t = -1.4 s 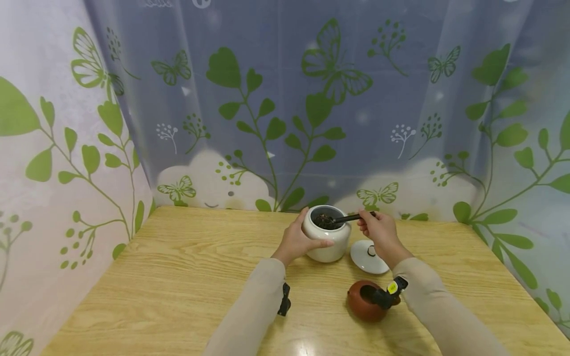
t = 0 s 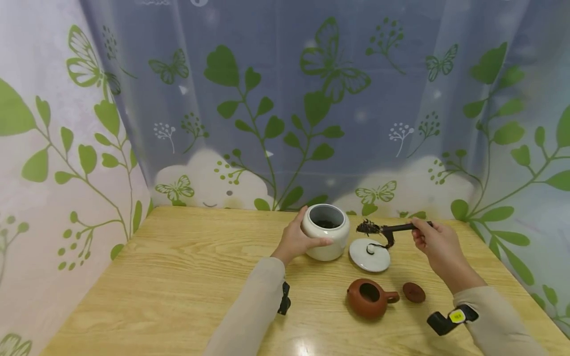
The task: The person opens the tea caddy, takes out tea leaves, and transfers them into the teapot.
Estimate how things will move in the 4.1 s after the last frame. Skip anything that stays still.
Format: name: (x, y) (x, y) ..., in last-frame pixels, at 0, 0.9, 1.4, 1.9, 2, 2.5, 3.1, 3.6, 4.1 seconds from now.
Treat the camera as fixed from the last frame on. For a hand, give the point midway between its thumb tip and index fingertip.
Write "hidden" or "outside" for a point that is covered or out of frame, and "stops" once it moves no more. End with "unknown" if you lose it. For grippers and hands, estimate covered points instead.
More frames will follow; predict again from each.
black tea scoop: (395, 227) (400, 275) (396, 275) (386, 273) (386, 273) (390, 274) (387, 252) (370, 229) (354, 215)
right hand: (403, 217) (403, 257) (397, 257) (384, 254) (384, 254) (390, 255) (391, 238) (377, 218) (364, 207)

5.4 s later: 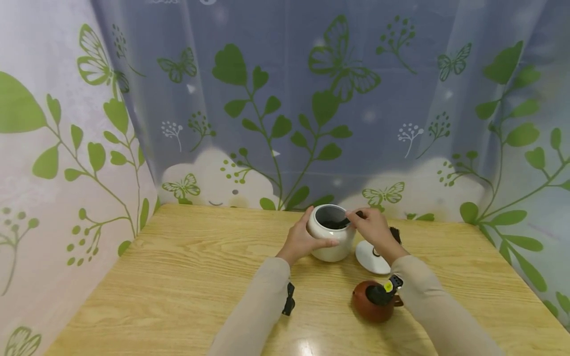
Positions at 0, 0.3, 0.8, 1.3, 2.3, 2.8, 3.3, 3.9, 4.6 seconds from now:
black tea scoop: (346, 220) (347, 221) (345, 224) (347, 222) (353, 219) (362, 215) (388, 226) (413, 266) (405, 278)
right hand: (344, 214) (347, 218) (344, 218) (347, 216) (362, 212) (373, 207) (399, 215) (420, 251) (405, 259)

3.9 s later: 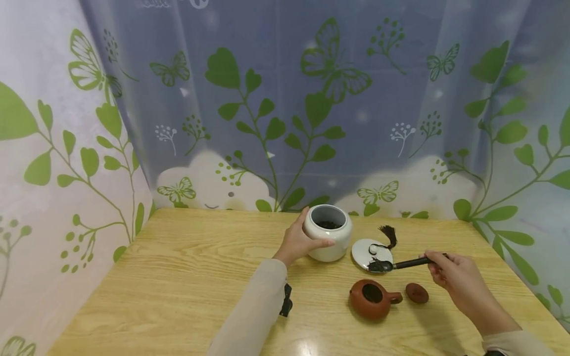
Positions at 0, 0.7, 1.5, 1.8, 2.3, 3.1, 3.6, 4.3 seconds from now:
black tea scoop: (408, 263) (400, 276) (402, 272) (415, 264) (435, 265) (432, 271) (428, 272) (427, 273)
right hand: (415, 248) (399, 257) (405, 254) (418, 252) (439, 259) (437, 272) (432, 275) (431, 276)

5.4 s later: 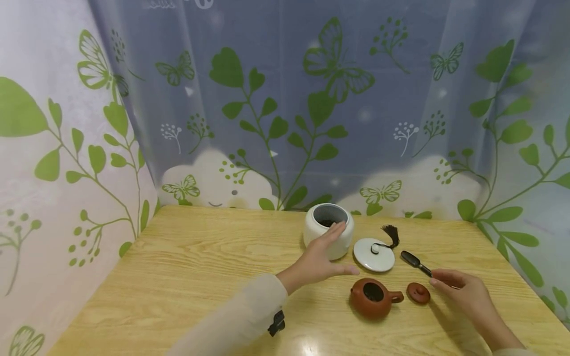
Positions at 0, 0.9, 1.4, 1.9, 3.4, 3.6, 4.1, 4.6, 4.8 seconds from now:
small red clay teapot lid: (418, 293) (417, 293) (417, 292) (414, 282) (374, 291) stops
left hand: (348, 242) (366, 284) (367, 288) (366, 288) (366, 288) (366, 287) (365, 268) (331, 215) (317, 210)
right hand: (423, 271) (409, 284) (409, 284) (404, 273) (365, 283) (365, 282) (372, 263) (380, 239) (377, 236)

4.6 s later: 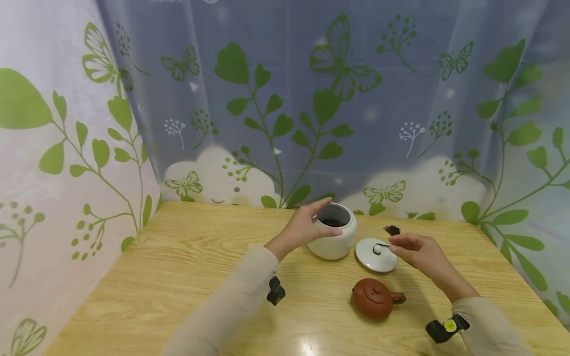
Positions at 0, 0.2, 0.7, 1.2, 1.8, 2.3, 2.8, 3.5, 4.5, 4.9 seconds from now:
white caddy lid with tassel: (376, 254) (376, 254) (376, 255) (376, 255) (377, 254) (383, 239) (379, 217) (342, 209) (331, 214) (331, 213)
left hand: (335, 214) (320, 209) (319, 219) stops
right hand: (383, 240) (380, 236) (371, 245) (370, 247) (372, 245) (378, 228) (376, 205) (342, 199) (330, 203) (330, 204)

